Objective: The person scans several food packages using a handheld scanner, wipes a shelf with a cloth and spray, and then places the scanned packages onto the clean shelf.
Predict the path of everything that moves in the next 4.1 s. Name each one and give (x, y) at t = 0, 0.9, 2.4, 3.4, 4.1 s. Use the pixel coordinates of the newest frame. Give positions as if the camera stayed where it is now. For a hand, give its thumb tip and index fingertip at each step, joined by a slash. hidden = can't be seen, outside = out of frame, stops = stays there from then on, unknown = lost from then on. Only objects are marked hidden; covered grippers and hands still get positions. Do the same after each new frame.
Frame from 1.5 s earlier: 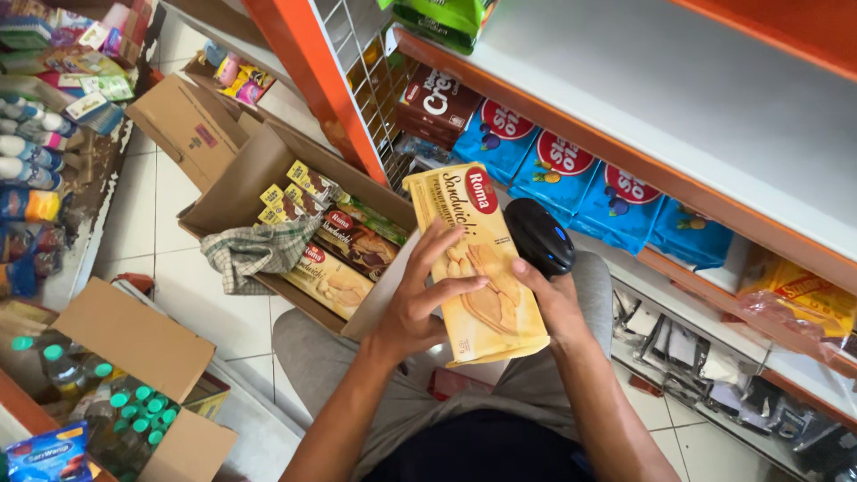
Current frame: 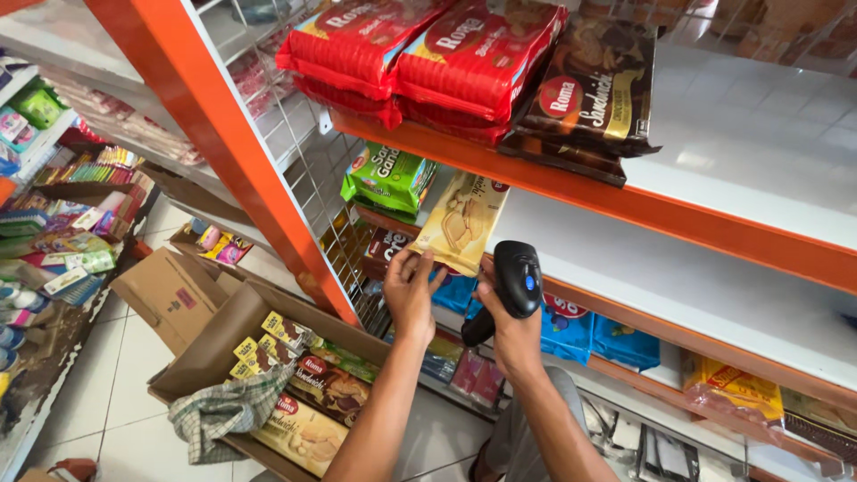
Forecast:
black handheld barcode scanner: (514, 281) (450, 362) (428, 374) (449, 383) (433, 419)
yellow Roma Sandwichi biscuit pack: (462, 221) (444, 237) stops
yellow Roma Sandwichi biscuit pack: (303, 432) (303, 432) (369, 408) (365, 380) (368, 374)
left hand: (426, 254)/(422, 248) (380, 369)/(375, 365) (383, 464)/(370, 440) (367, 398)/(371, 382) (367, 394)/(377, 373)
right hand: (482, 287)/(496, 260) (427, 383)/(434, 384) (414, 402)/(417, 388) (429, 409)/(435, 402) (410, 445)/(415, 444)

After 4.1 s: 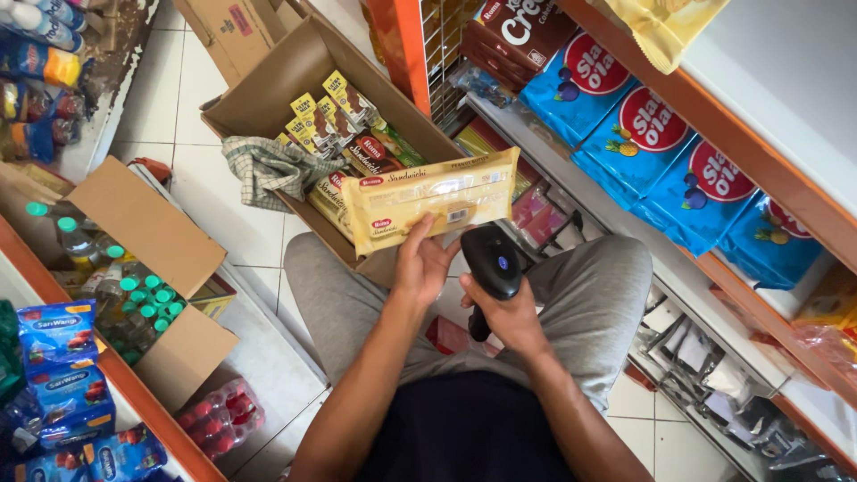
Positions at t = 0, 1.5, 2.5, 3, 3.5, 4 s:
black handheld barcode scanner: (491, 264) (672, 104) (613, 106) (506, 201) (412, 254) (420, 257)
yellow Roma Sandwichi biscuit pack: (431, 199) (559, 70) (580, 2) (674, 2) (674, 2) hidden
left hand: (427, 219)/(439, 201) (514, 157)/(497, 92) (539, 45)/outside (428, 182)/(425, 178) (406, 233)/(384, 207) (407, 240)/(411, 227)
right hand: (463, 280)/(465, 280) (628, 97)/(629, 75) (564, 115)/(578, 94) (470, 206)/(478, 203) (425, 268)/(408, 231) (434, 274)/(414, 236)

